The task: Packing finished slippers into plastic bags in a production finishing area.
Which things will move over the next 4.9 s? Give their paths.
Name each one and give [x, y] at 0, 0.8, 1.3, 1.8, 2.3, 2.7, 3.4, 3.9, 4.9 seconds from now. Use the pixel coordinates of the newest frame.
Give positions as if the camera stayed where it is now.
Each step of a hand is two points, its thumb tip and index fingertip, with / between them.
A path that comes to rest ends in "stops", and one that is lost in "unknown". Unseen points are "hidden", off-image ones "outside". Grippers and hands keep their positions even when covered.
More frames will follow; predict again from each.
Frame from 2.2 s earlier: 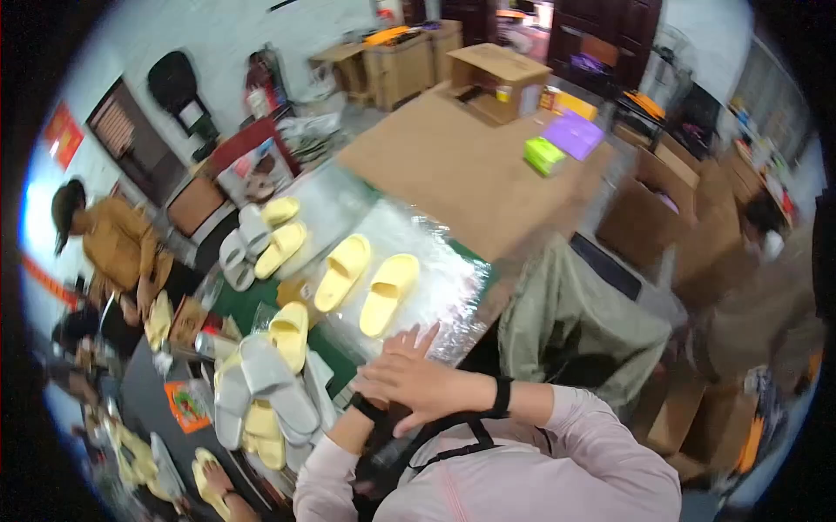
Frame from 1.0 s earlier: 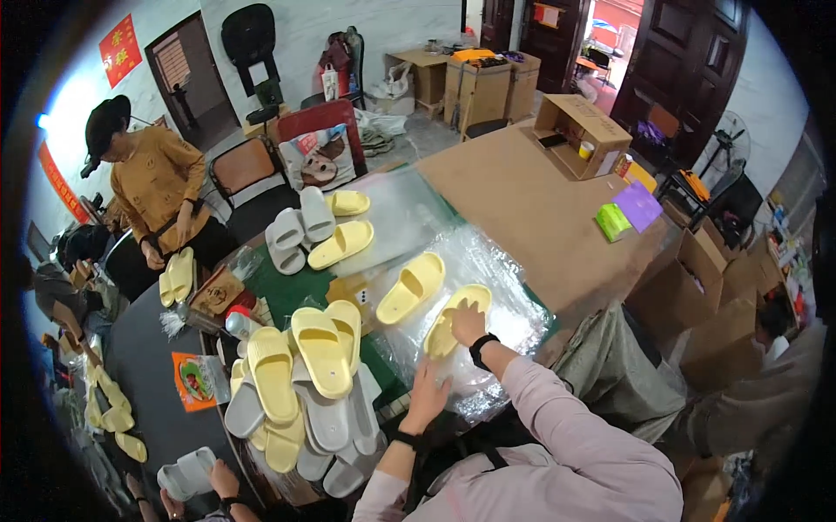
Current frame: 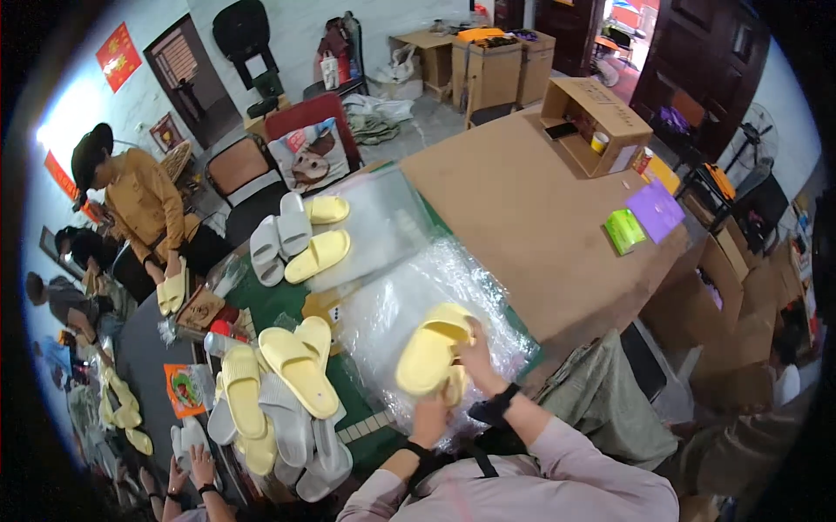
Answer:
yellow slipper: [431, 348] [431, 350] [435, 347] [459, 351] [521, 348] [508, 383] [502, 370] [495, 333] [542, 264]
yellow slipper: [451, 384] [387, 357] [389, 373] [417, 373] [485, 379] [490, 422] [477, 404] [451, 351] [513, 273]
yellow slipper: [243, 389] [243, 389] [243, 389] [243, 389] [243, 389] [243, 389] [243, 389] [243, 389] [226, 381]
clear plastic bag: [425, 326] [425, 326] [425, 326] [425, 326] [422, 335] [422, 338] [419, 338] [473, 354] [531, 280]
left hand: [446, 413]/[439, 384] [400, 388]/[387, 376] [422, 388]/[429, 378] [437, 424]/[429, 399] [443, 402]/[429, 379] [440, 419]/[437, 402] [433, 394]/[434, 380] [485, 431]/[497, 423] [243, 372]/[238, 362]
right hand: [452, 346]/[458, 320] [432, 368]/[451, 352] [460, 354]/[464, 342] [420, 374]/[425, 368] [500, 381]/[499, 374] [503, 406]/[498, 402] [483, 392]/[487, 392] [458, 380]/[455, 363] [491, 357]/[492, 339]

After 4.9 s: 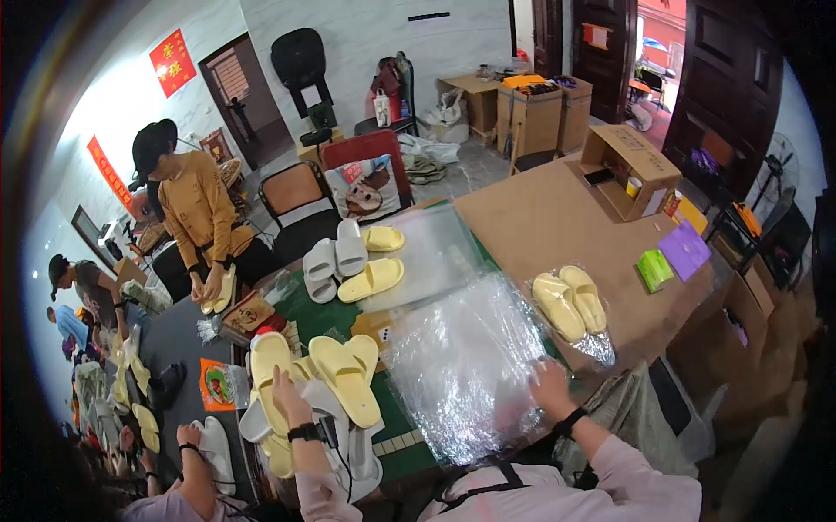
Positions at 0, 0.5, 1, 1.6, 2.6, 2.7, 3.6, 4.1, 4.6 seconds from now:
yellow slipper: [272, 378] [378, 360] [467, 384] [464, 378] [528, 423] [537, 440] [541, 444] [532, 437] [516, 401]
yellow slipper: [344, 380] [425, 349] [500, 366] [504, 356] [516, 385] [512, 409] [525, 419] [517, 415] [538, 366]
clear plastic bag: [468, 365] [468, 365] [468, 365] [468, 365] [480, 349] [483, 353] [479, 358] [482, 357] [475, 362]
left hand: [290, 374]/[286, 364] [399, 421]/[379, 370] [448, 388]/[456, 371] [474, 453]/[474, 426] [469, 424]/[466, 413] [472, 420]/[466, 409] [478, 436]/[478, 414] [472, 407]/[467, 406] [493, 402]/[496, 388]
right hand: [532, 381]/[535, 365] [460, 392]/[465, 367] [510, 375]/[522, 356] [468, 395]/[469, 382] [536, 413]/[521, 408] [542, 422]/[524, 421] [542, 428]/[532, 434] [530, 415]/[518, 420] [519, 400]/[520, 395]

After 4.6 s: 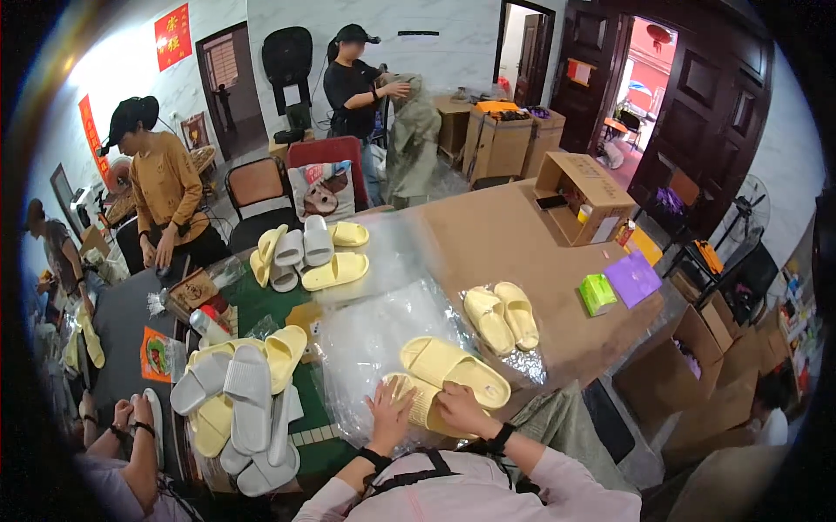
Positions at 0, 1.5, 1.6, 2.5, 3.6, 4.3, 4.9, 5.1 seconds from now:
yellow slipper: [431, 405] [478, 316] stops
yellow slipper: [455, 371] [504, 305] stops
gray slipper: [248, 398] [248, 398] [248, 398] [245, 392] [244, 388] [399, 387] [422, 383] [412, 385]
gray slipper: [200, 382] [200, 382] [200, 382] [200, 382] [209, 398] [360, 394] [384, 403] [382, 406]
clear plastic bag: [392, 359] [492, 325] stops
left hand: [413, 406]/[417, 392] [393, 420]/[367, 401] [390, 420]/[365, 402] [285, 406]/[259, 393] [228, 391]/[224, 384] [379, 391]/[376, 382] [380, 433]/[372, 416] [384, 439]/[376, 420]
right hand: [439, 407]/[440, 402] [462, 370]/[463, 363] [442, 378]/[442, 368] [384, 423]/[379, 403] [387, 424]/[383, 400] [435, 383]/[419, 387] [444, 395]/[454, 372] [439, 396]/[446, 374]

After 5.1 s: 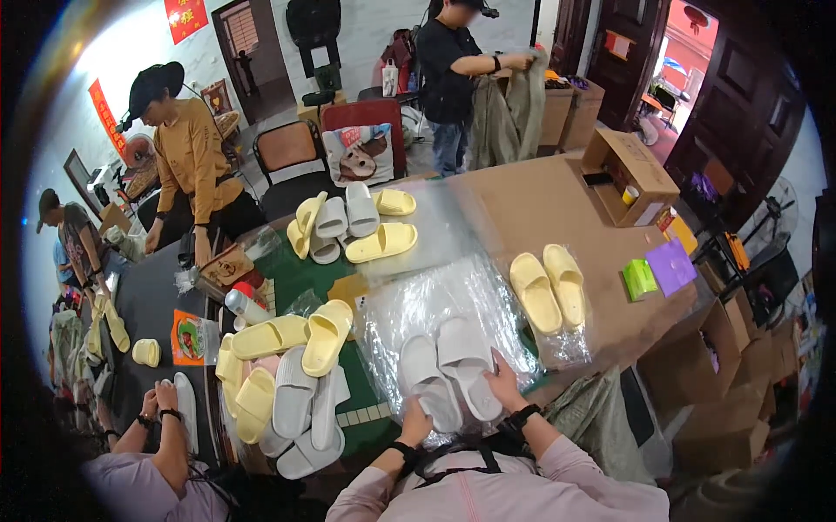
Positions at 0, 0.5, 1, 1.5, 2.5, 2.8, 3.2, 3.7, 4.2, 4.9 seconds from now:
gray slipper: [469, 367] [472, 364] [468, 373] [468, 373] [468, 373] [468, 373] [474, 360] [495, 348] [541, 383] [479, 403]
gray slipper: [430, 382] [433, 378] [438, 379] [436, 382] [434, 376] [436, 385] [433, 381] [466, 377] [528, 412] [489, 439]
left hand: [427, 414]/[420, 395] [438, 413]/[434, 400] [441, 409]/[439, 396] [439, 411]/[439, 399] [441, 403]/[443, 393] [446, 413]/[446, 400] [415, 400]/[409, 391] [442, 426]/[439, 400] [440, 407]/[440, 397] [431, 394]/[432, 390]
right hand: [488, 374]/[495, 351] [452, 402]/[454, 388] [497, 428]/[493, 424] [502, 431]/[499, 428] [458, 402]/[457, 405] [485, 415]/[485, 419] [451, 380]/[449, 376] [483, 378]/[484, 372] [547, 404]/[544, 394] [503, 425]/[491, 418]

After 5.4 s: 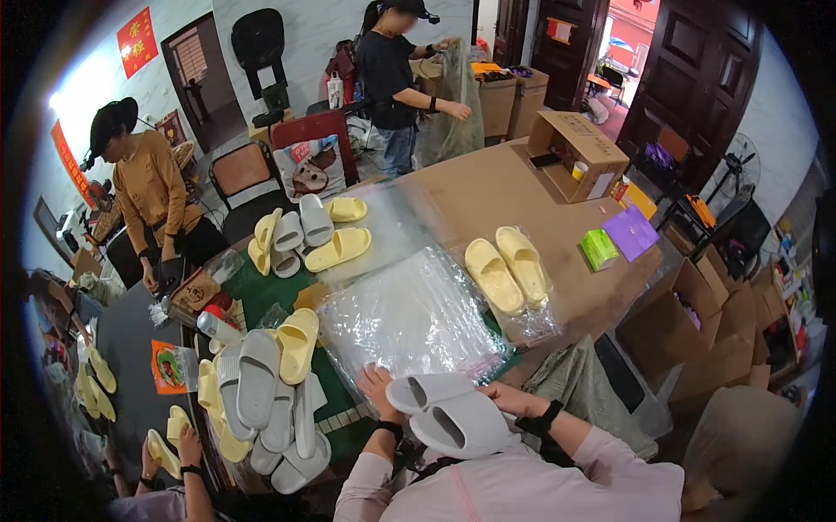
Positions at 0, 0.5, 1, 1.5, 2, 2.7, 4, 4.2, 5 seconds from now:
gray slipper: [436, 393] [450, 368] [468, 360] [473, 344] [469, 341] [477, 344] [467, 343] [469, 355] [473, 358]
gray slipper: [464, 427] [456, 408] [447, 394] [447, 383] [425, 361] [426, 346] [422, 359] [434, 379] [434, 380]
clear plastic bag: [411, 330] [406, 330] [399, 339] [406, 336] [418, 327] [418, 325] [414, 336] [414, 347] [430, 348]
left hand: [395, 378]/[382, 369] [390, 373]/[390, 371] [389, 378]/[388, 370] [418, 387]/[425, 369] [430, 403]/[442, 387] [432, 406]/[447, 394] [414, 408]/[417, 407] [399, 390]/[405, 389] [373, 293]/[371, 295]
right hand: [476, 410]/[464, 407] [478, 397]/[461, 392] [463, 384]/[453, 377] [465, 380]/[462, 378] [435, 377]/[436, 365] [442, 370]/[446, 358] [435, 360]/[436, 352] [441, 378]/[441, 368] [447, 396]/[451, 387]

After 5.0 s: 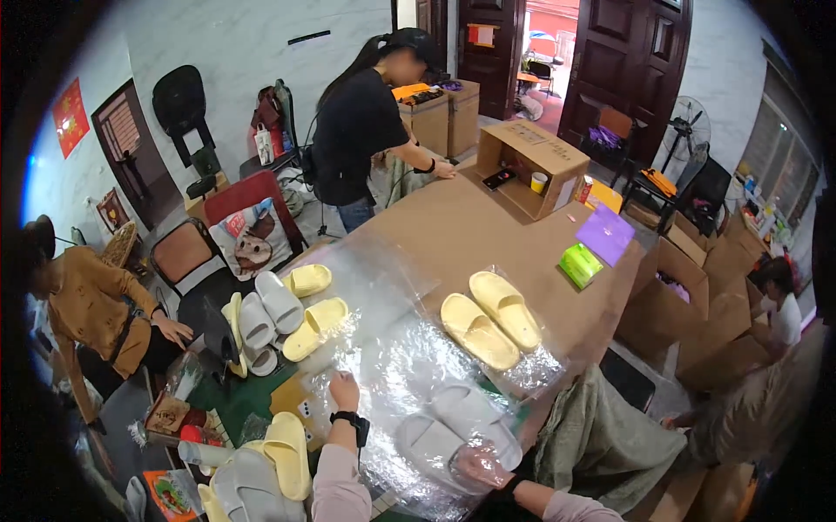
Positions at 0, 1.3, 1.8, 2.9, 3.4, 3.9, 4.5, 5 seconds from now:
gray slipper: [477, 423] [491, 413] [471, 414] [455, 435] [455, 435] [456, 432] [435, 416] [416, 409]
gray slipper: [441, 454] [463, 450] [429, 446] [419, 447] [419, 447] [417, 449] [407, 446] [405, 448]
clear plastic bag: [425, 415] [427, 408] [407, 410] [403, 422] [403, 422] [406, 418] [399, 409] [393, 409]
gray-green woven sack: [601, 437] [601, 437] [601, 437] [625, 433] [627, 427] [626, 418] stops
left hand: [348, 376]/[347, 378] [375, 467]/[360, 458] [422, 496]/[415, 483] [446, 488]/[426, 462] [454, 496]/[434, 468] [452, 474]/[428, 456] [441, 483]/[435, 462] [417, 478]/[400, 462]
right hand: [461, 464]/[462, 455] [482, 450]/[482, 446] [436, 449]/[437, 437] [569, 423]/[581, 411] [568, 412]/[578, 408] [480, 459]/[477, 434] [459, 431]/[457, 421] [456, 435]/[450, 428]

